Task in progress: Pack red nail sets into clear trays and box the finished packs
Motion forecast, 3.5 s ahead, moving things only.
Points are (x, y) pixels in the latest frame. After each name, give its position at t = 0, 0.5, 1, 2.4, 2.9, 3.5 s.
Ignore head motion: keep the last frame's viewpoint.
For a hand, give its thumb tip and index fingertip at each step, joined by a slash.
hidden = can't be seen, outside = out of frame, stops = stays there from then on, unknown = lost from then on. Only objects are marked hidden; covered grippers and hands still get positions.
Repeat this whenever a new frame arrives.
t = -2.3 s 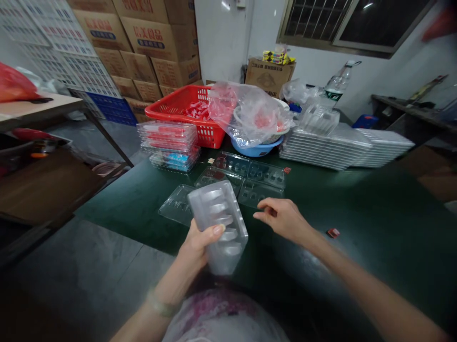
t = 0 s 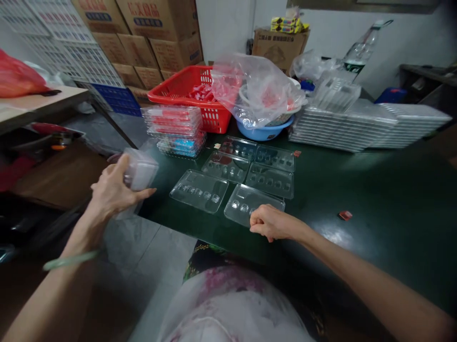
clear plastic tray: (253, 206) (238, 199) (233, 222) (238, 227) (235, 220) (253, 207)
left hand: (156, 185)/(136, 164) (216, 211)/(205, 188) (218, 202)/(236, 189) (220, 199)/(244, 190) (247, 215)/(230, 177) (128, 203)/(136, 167)
right hand: (254, 227)/(259, 234) (247, 223)/(251, 231) (228, 239)/(231, 243) (231, 236)/(229, 237) (246, 240)/(252, 248) (255, 232)/(254, 235)

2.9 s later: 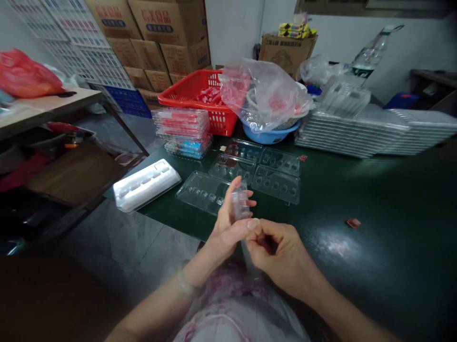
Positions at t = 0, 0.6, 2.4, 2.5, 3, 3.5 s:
stack of clear plastic trays: (146, 185) (146, 185) (209, 194) (235, 197) (255, 212) (266, 211)
clear plastic tray: (245, 223) (260, 211) (267, 204) stops
clear plastic tray: hidden (177, 216) (332, 167) stops
left hand: (255, 219)/(238, 180) (143, 203)/(149, 168) (218, 203)/(220, 193) (242, 205)/(243, 196) (267, 225)/(271, 210) (287, 222)/(274, 201)
right hand: (254, 244)/(260, 253) (261, 236)/(260, 239) (224, 226)/(228, 226) (237, 227)/(242, 230) (261, 239)/(265, 247) (299, 240)/(303, 252)

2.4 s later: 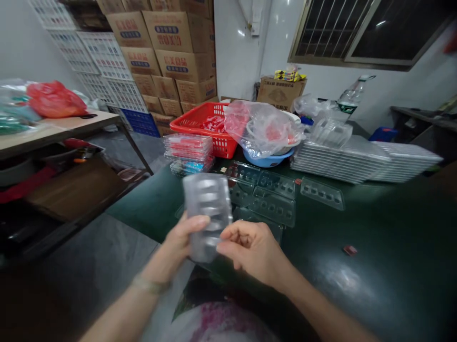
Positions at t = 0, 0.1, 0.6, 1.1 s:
stack of clear plastic trays: (208, 215) (232, 219) (251, 235) (263, 234)
left hand: (216, 223)/(219, 214) (238, 227)/(240, 218) (260, 248)/(265, 233) (279, 245)/(268, 224)
right hand: (221, 246)/(224, 247) (232, 249)/(237, 252) (255, 262)/(258, 271) (290, 264)/(294, 277)

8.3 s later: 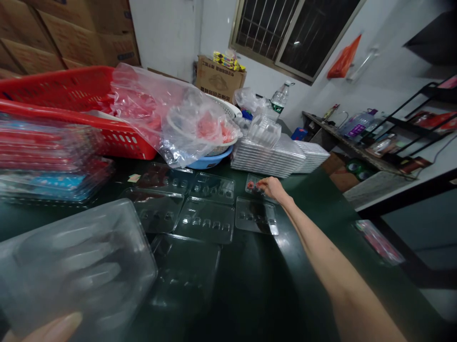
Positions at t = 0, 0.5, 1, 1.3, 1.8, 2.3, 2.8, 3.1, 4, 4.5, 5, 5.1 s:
stack of clear plastic trays: hidden hidden hidden (145, 325) outside outside outside outside outside outside outside outside
clear plastic tray: hidden hidden hidden hidden hidden hidden hidden hidden (276, 256) (262, 242) stops
small red nail piece: (260, 187) (254, 188) (251, 186) stops
right hand: (260, 185)/(256, 186) (257, 187)/(255, 188) (258, 197)/(256, 182) (267, 230)/(259, 230) outside outside outside outside (299, 303)/(295, 309) (260, 320)/(259, 314) outside outside

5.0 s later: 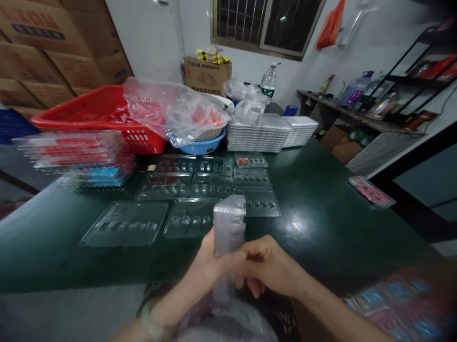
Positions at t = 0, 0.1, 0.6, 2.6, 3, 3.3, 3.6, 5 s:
stack of clear plastic trays: (229, 242) (228, 243) (179, 221) (215, 204) (238, 208) (259, 212) (251, 215) (251, 215)
clear plastic tray: hidden hidden hidden (284, 163) (279, 160) (295, 145) (269, 159) (264, 164)
left hand: (244, 253)/(243, 242) (242, 253)/(241, 240) (182, 229)/(184, 227) (220, 203)/(213, 197) unknown
right hand: (234, 266)/(238, 282) (233, 267)/(238, 284) (281, 272)/(284, 283) (290, 173)/(287, 174) (284, 168)/(282, 170) (297, 157)/(295, 162) (277, 177)/(278, 184) (278, 184)/(281, 190)

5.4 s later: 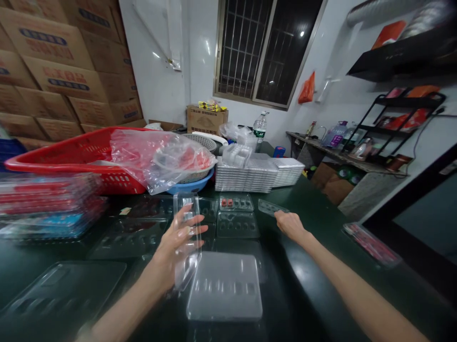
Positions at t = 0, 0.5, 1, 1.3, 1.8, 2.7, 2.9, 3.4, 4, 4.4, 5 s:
stack of clear plastic trays: (225, 286) (225, 286) (235, 288) (234, 284) (232, 279) (225, 279) (223, 277) (227, 277) (228, 277) (227, 276) (224, 288)
clear plastic tray: (187, 237) (232, 223) (281, 236) (276, 225) (278, 235) stops
clear plastic tray: hidden hidden hidden hidden hidden hidden hidden hidden hidden (248, 285) (236, 297)
left hand: (185, 224)/(191, 206) (237, 227)/(221, 207) outside/(245, 252) outside/(245, 263) (224, 317)/(245, 253) (234, 289)/(244, 255) (231, 287)/(242, 260) (238, 283)/(232, 240) (236, 282)/(243, 260) (234, 279)/(238, 255) (223, 278)/(232, 278)
right hand: (280, 218)/(278, 219) (246, 239)/(245, 239) (301, 249)/(298, 253) (297, 242)/(292, 242) (282, 264)/(278, 256) (238, 278)/(245, 293) (235, 276)/(243, 292) (239, 273)/(235, 275) (242, 276)/(243, 290) (257, 274)/(257, 290) (233, 277)/(234, 292)

